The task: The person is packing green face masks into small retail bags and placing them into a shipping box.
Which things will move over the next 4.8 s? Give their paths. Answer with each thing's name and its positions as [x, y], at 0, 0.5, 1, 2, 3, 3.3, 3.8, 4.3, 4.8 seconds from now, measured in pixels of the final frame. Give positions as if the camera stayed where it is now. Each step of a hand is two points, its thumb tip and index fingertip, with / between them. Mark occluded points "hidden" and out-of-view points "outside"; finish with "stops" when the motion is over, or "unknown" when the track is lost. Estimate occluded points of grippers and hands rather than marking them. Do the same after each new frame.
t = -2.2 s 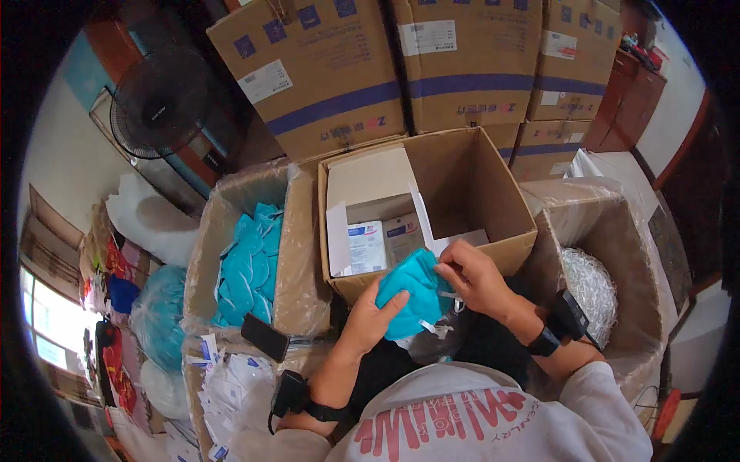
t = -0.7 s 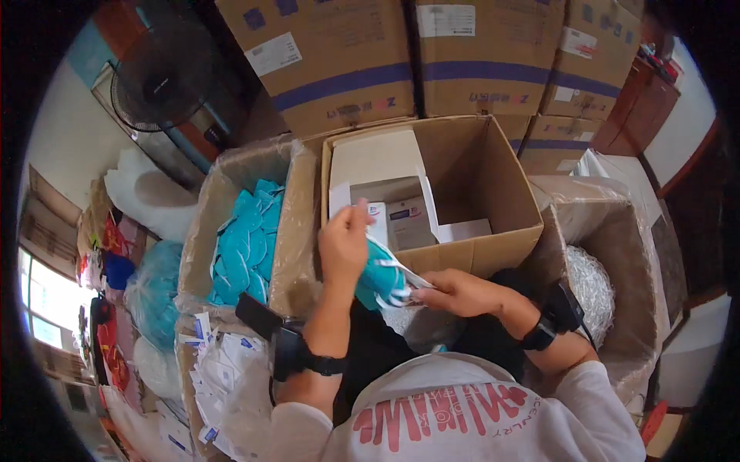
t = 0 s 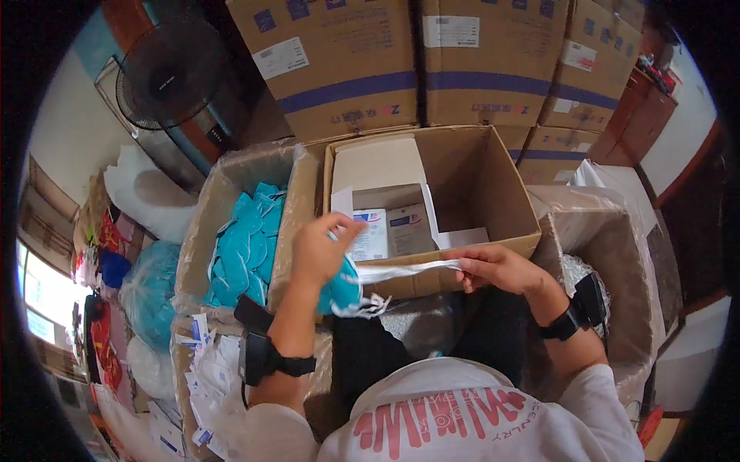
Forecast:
stack of teal face masks: [341, 285] [383, 335] [364, 331] [355, 353] [339, 345] [370, 343] [392, 339] [371, 392] [335, 314]
left hand: [363, 227]/[354, 229] [386, 260]/[408, 261] [413, 292]/[404, 285] [372, 283]/[362, 310] [389, 303]/[385, 298] [418, 295]/[414, 266] [385, 267]/[400, 271] [414, 381]/[403, 373] [316, 234]/[333, 246]
right hand: [463, 260]/[446, 262] [427, 282]/[422, 290] [420, 289]/[421, 299] [428, 276]/[418, 290] [423, 274]/[427, 290] [415, 287]/[417, 296] [411, 294]/[415, 291] [444, 374]/[449, 371] [519, 247]/[512, 262]

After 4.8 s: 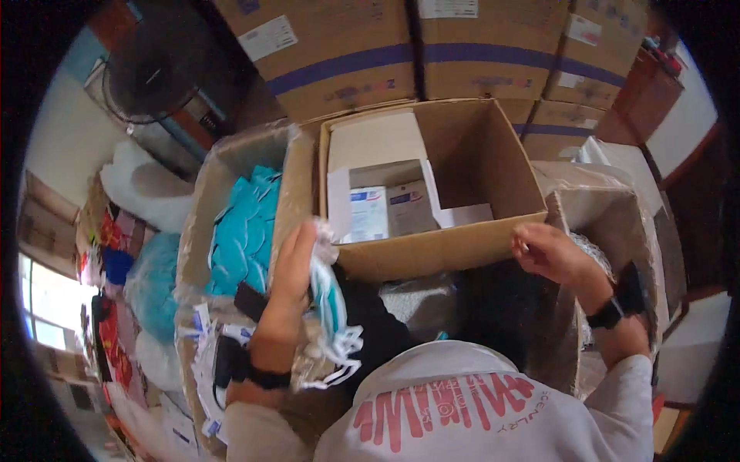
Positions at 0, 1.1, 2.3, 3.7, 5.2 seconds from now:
stack of teal face masks: [330, 303] [320, 219] [308, 218] [352, 393] [385, 370]
left hand: [305, 220]/[325, 231] [269, 139]/[293, 146] [247, 147]/[272, 153] [396, 378]/[381, 368] [417, 335]/[408, 341]
right hand: [523, 227]/[515, 243] [408, 255]/[392, 262] [400, 276]/[385, 297] [436, 374]/[444, 371] [429, 331]/[419, 355]

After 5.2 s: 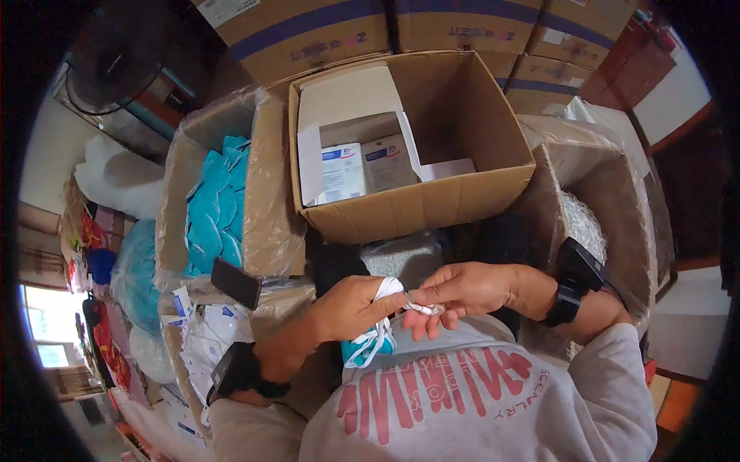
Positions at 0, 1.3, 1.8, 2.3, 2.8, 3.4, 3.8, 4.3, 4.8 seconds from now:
stack of teal face masks: [370, 342] [347, 331] [349, 290] [364, 268] [362, 179] [331, 166] [319, 181] [334, 153] [312, 191]
bunch of white elastic straps: hidden hidden hidden hidden hidden [385, 232] [366, 192] [287, 291] hidden
left hand: [403, 300]/[393, 307] [372, 304]/[369, 295] [350, 214]/[365, 223] [325, 170]/[352, 202] [273, 103]/[301, 127] [247, 107]/[290, 125] [239, 133]/[275, 146] [259, 113]/[289, 125] [239, 157]/[265, 166]
right hand: [416, 295]/[407, 324] [481, 281]/[476, 289] [403, 246]/[393, 212] [351, 252]/[354, 255] [294, 281]/[323, 288] [360, 167]/[355, 169] [369, 213]/[373, 202] [292, 282]/[302, 284] [616, 222]/[618, 220]

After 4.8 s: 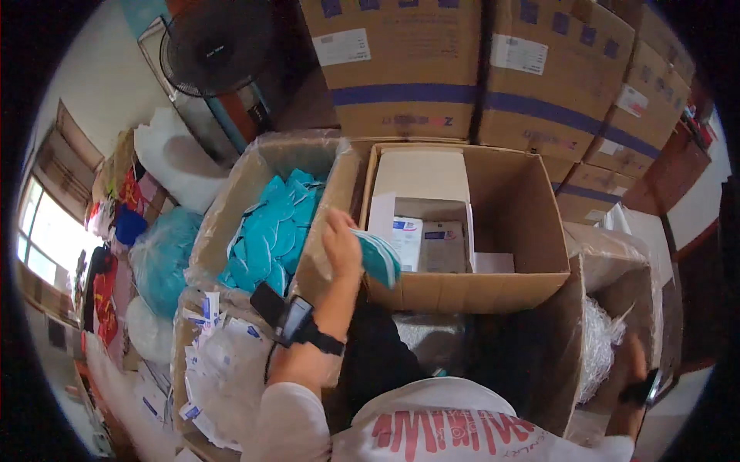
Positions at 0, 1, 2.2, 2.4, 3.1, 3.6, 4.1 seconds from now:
white printed mask bags: [406, 241] [399, 232] [437, 277] [424, 310] [401, 369] [392, 362] [405, 336]
left hand: [322, 206]/[341, 221] [414, 262]/[411, 262] [423, 273]/[423, 253] [427, 280]/[425, 266] [434, 353]/[424, 346] [397, 304]/[398, 307] [383, 273]/[383, 272]
right hand: [626, 327]/[628, 325] [444, 288]/[442, 284] [464, 269]/[468, 250] [460, 293]/[462, 285] [445, 358]/[455, 349] [428, 372]/[440, 361] [448, 328]/[454, 317]

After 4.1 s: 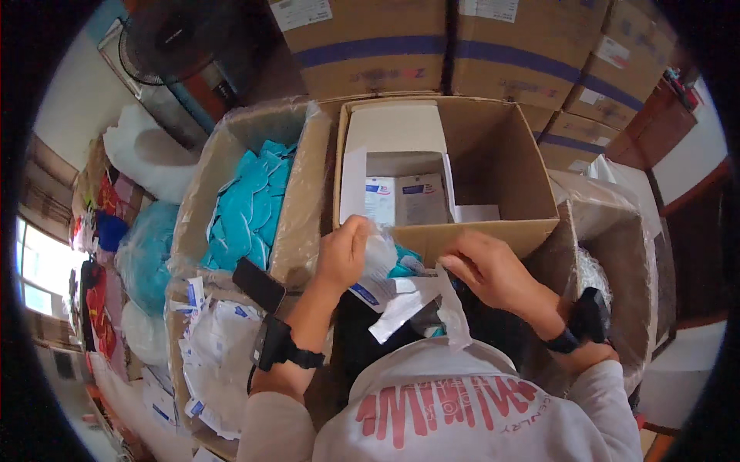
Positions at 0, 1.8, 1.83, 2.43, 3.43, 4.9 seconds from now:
white printed mask bags: [393, 289] [363, 256] [363, 255] [367, 255] [297, 297] [235, 340]
stack of teal face masks: [405, 261] [440, 290] [439, 289] [433, 284] [514, 117] [516, 198]
left hand: [366, 225]/[367, 225] [341, 233]/[341, 225] [339, 232]/[340, 224] [342, 221]/[342, 219] [240, 286]/[242, 284] [230, 364]/[228, 361]
right hand: [441, 279]/[446, 267] [402, 250]/[402, 238] [401, 255]/[401, 242] [409, 255]/[415, 251] [522, 118]/[499, 123] [540, 184]/[532, 191]

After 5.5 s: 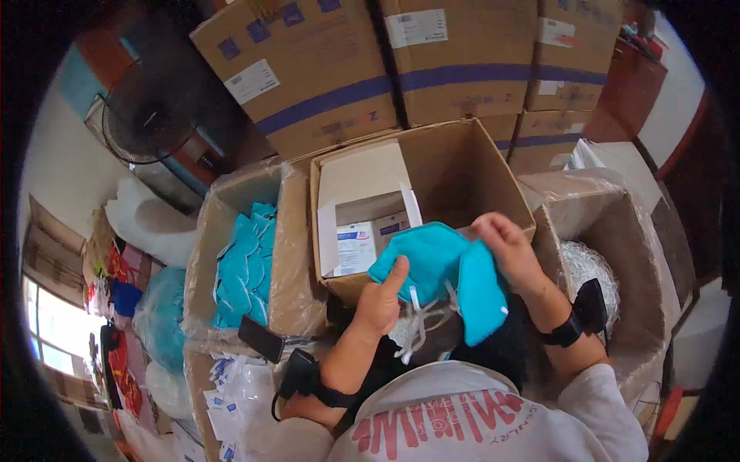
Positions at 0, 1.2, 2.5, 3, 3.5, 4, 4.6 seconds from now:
stack of teal face masks: [445, 271] [376, 268] [350, 389] [360, 384] [359, 347] [358, 302] [315, 255]
left hand: [401, 256]/[419, 247] [344, 269]/[355, 253] [404, 371]/[408, 360] [402, 354]/[405, 357] [429, 403]/[432, 408] [314, 233]/[331, 250] [257, 192]/[275, 206]
right hand: [478, 228]/[469, 234] [400, 286]/[385, 283] [437, 284]/[429, 292] [408, 348]/[410, 345] [491, 384]/[493, 391] [468, 221]/[453, 245] [392, 291]/[383, 331]

